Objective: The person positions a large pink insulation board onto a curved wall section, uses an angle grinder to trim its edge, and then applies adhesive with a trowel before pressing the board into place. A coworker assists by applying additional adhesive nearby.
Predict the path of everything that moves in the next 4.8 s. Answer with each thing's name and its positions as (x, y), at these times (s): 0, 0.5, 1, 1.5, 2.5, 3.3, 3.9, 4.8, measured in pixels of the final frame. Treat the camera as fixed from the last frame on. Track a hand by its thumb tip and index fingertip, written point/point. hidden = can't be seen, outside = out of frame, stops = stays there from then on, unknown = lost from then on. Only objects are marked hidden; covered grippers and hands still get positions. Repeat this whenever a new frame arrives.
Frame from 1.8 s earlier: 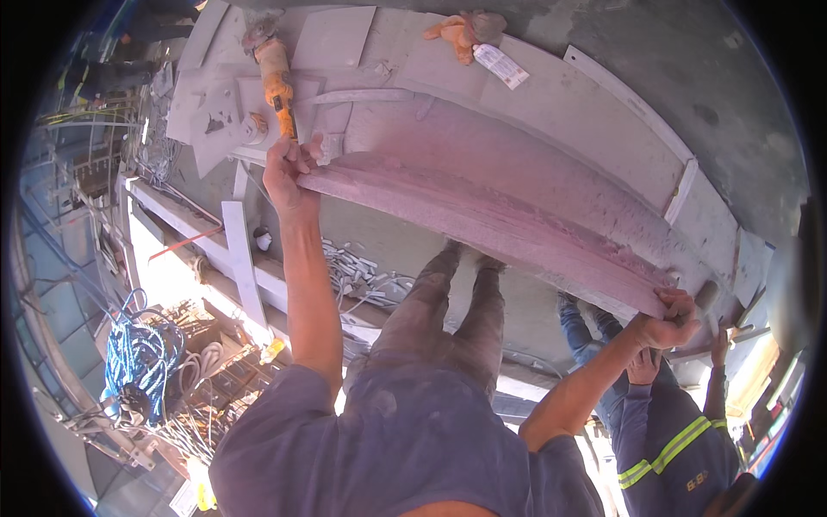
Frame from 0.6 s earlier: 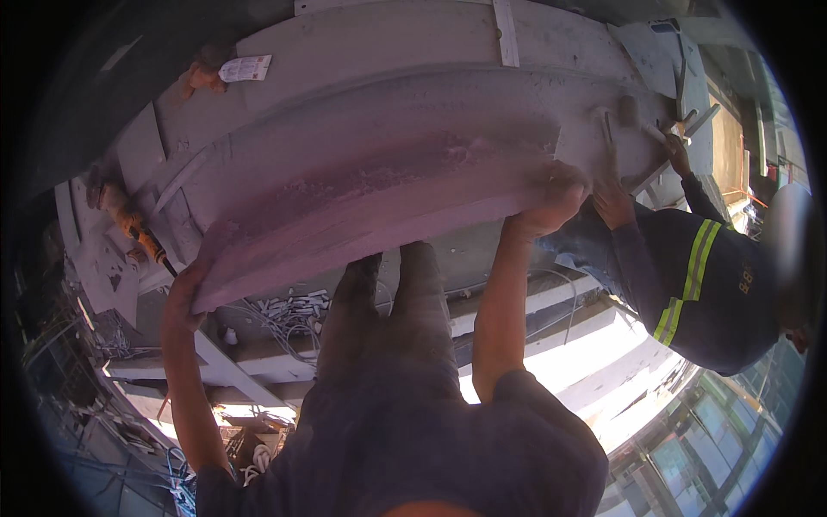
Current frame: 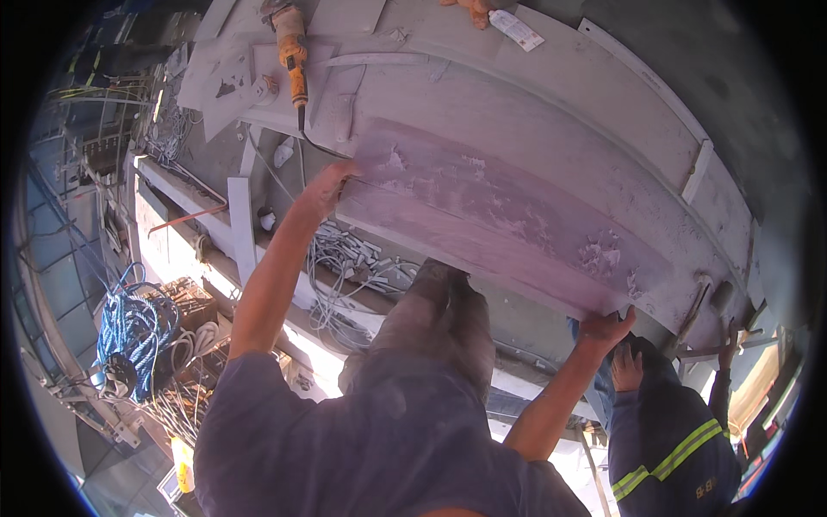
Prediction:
long pinkish-grey board: (491, 222) (493, 231) (503, 273) (556, 250) (720, 294) (742, 273) (742, 266) (751, 279)
left hand: (359, 172)/(368, 163) (336, 167)/(347, 181) (293, 219)/(330, 203) (335, 148)/(363, 139) (661, 246)/(646, 221) (731, 234)/(719, 224) (734, 246)/(721, 225) (391, 81)/(363, 67)
right hand: (633, 305)/(617, 287) (622, 323)/(618, 300) (643, 333)/(642, 308) (643, 335)/(644, 310) (752, 324)/(740, 317) (763, 318)/(756, 302) (760, 307)/(758, 315) (746, 212)/(756, 197)

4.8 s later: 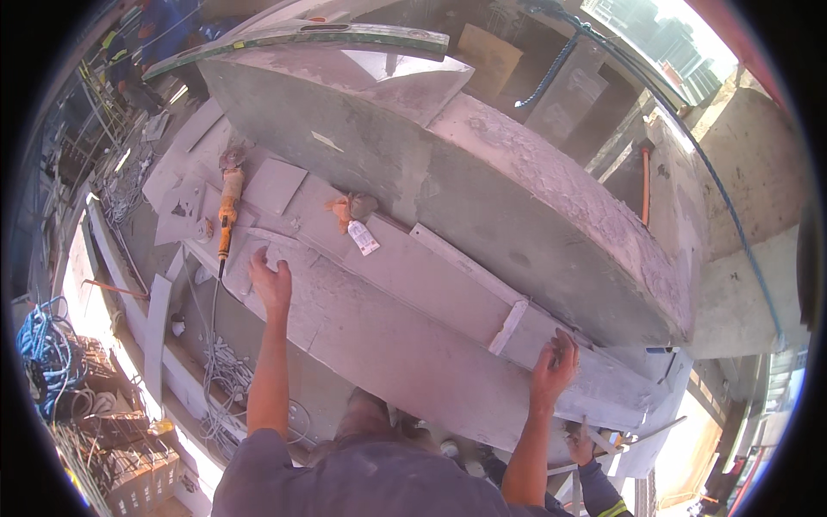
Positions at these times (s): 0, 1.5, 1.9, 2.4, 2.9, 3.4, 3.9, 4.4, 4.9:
orange angle grinder: (230, 200) (228, 223) (285, 265) (468, 294) (445, 315) (434, 271) (462, 234) (461, 199) (463, 192)
left hand: (278, 263)/(263, 249) (245, 283)/(240, 282) (319, 376)/(312, 363) (481, 421)/(470, 405) (471, 347)/(433, 322) (453, 259)/(420, 228) (442, 187)/(439, 179) (440, 137)/(436, 140) (443, 131)/(446, 135)
right hand: (548, 347)/(560, 332) (424, 208)/(432, 165) (330, 341)/(319, 317) (470, 410)/(451, 391) (486, 387)/(484, 363) (529, 324)/(528, 288) (540, 282)/(539, 252) (553, 257)/(549, 236) (555, 253)/(552, 238)

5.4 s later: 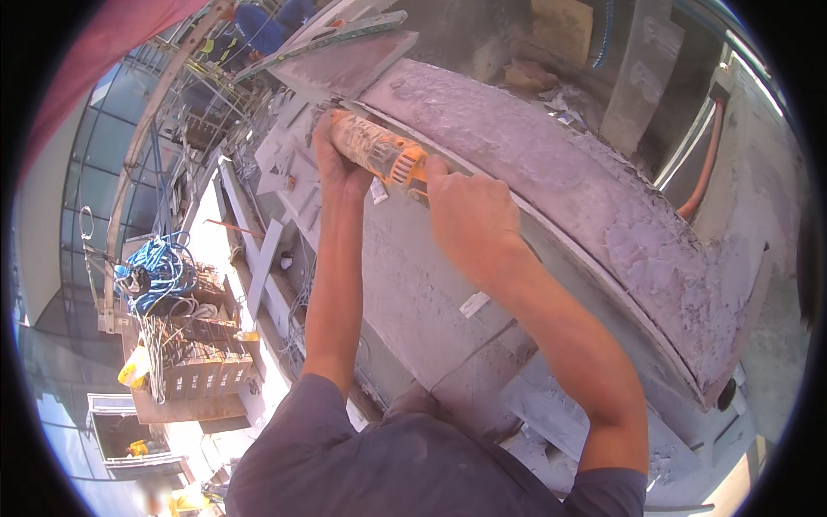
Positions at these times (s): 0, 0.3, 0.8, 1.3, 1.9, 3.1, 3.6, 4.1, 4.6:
left hand: (327, 113)/(343, 111) (327, 113)/(346, 112) (329, 114)/(346, 111) (322, 112)/(343, 110) (328, 115)/(345, 114) (319, 119)/(340, 116) (321, 113)/(345, 109) (341, 119)/(352, 121) (342, 119)/(354, 119)

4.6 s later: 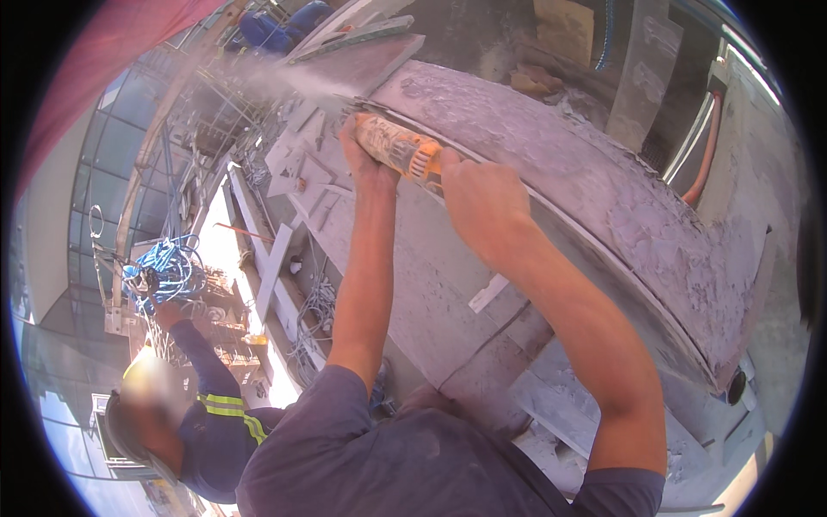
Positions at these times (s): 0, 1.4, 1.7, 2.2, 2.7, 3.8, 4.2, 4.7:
orange angle grinder: (398, 146) (399, 147) (398, 147) (397, 145) (397, 144) (356, 222) (366, 259) (358, 242)
left hand: (356, 116)/(367, 116) (352, 114)/(364, 116) (356, 113)/(367, 109) (362, 114)/(369, 113) (356, 111)/(368, 111) (298, 198)/(323, 176) (322, 236)/(350, 225) (337, 223)/(347, 214)
right hand: (467, 188)/(462, 176) (466, 196)/(462, 178) (464, 187)/(460, 173) (463, 184)/(458, 168) (457, 180)/(455, 167) (431, 282)/(427, 254) (429, 319)/(426, 283) (372, 169)/(377, 152)

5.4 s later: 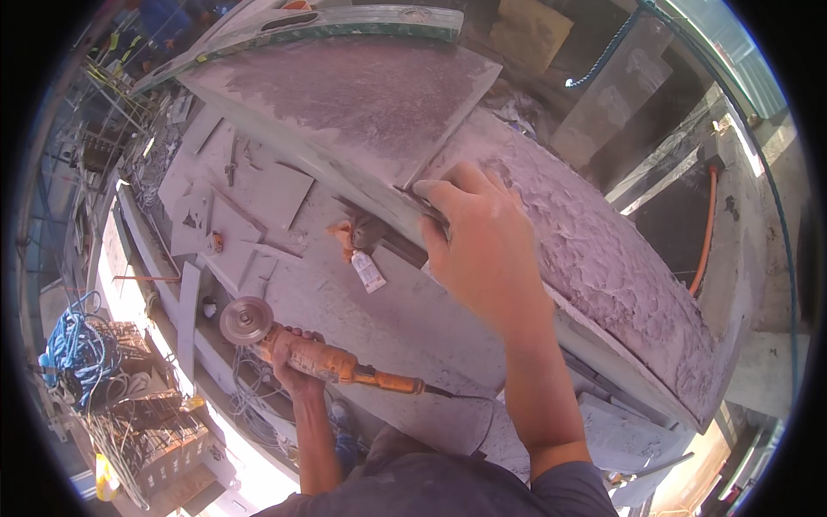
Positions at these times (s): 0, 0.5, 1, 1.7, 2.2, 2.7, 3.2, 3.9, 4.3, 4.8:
orange angle grinder: (317, 358) (325, 352) (320, 356) (340, 400) (336, 445) (253, 424) (222, 288) (243, 219) stops
metal trowel with wooden handle: hidden hidden hidden hidden hidden hidden hidden hidden (323, 296) (356, 315)
left hand: (285, 348)/(288, 329) (292, 339)/(296, 319) (287, 348)/(290, 326) (312, 391)/(320, 366) (351, 442)/(349, 430) (257, 421)/(259, 412) (228, 293)/(227, 284) (244, 213)/(247, 211) stops
right hand: (434, 221)/(425, 189) (449, 221)/(436, 196) (441, 219)/(430, 201) (401, 450)/(403, 423) (390, 487)/(392, 465) (440, 466)/(448, 451) (288, 340)/(280, 328) (266, 311)/(268, 302) (416, 306)/(414, 302) (367, 327)/(388, 312)

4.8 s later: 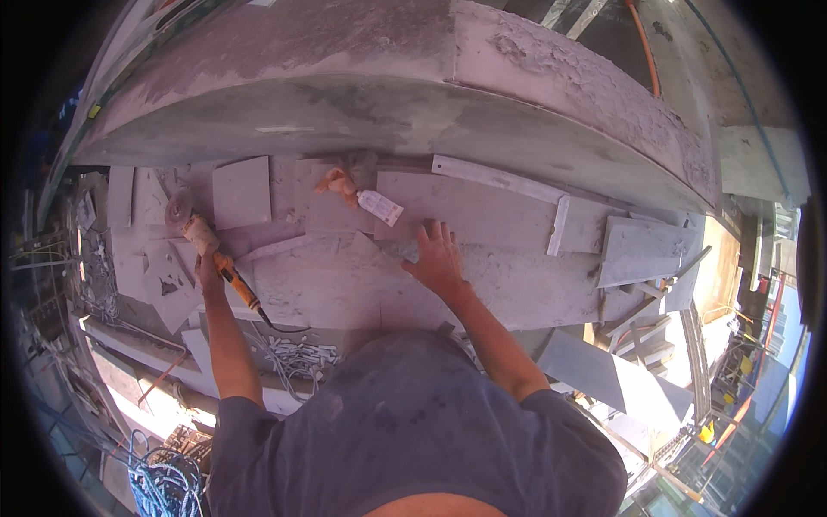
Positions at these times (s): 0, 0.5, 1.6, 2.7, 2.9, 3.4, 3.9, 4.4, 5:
metal trowel with wooden handle: (388, 253) (387, 257) (575, 52) outside outside (536, 15) (597, 6) (540, 33) (448, 268)
left hand: (211, 246)/(209, 244) (209, 249)/(208, 248) (220, 241)/(201, 247) (211, 249)/(209, 248) (212, 245)/(211, 244) (211, 248)/(210, 245) (210, 247)/(210, 245) (213, 240)/(213, 238) (214, 228)/(202, 241)
right hand: (404, 258)/(415, 232) (396, 284)/(393, 266) (677, 102)/(637, 82) (663, 89)/(605, 114) (686, 107)/(616, 120) (653, 105)/(595, 113) (716, 140)/(637, 124) (637, 93)/(577, 102) (467, 243)/(455, 248)

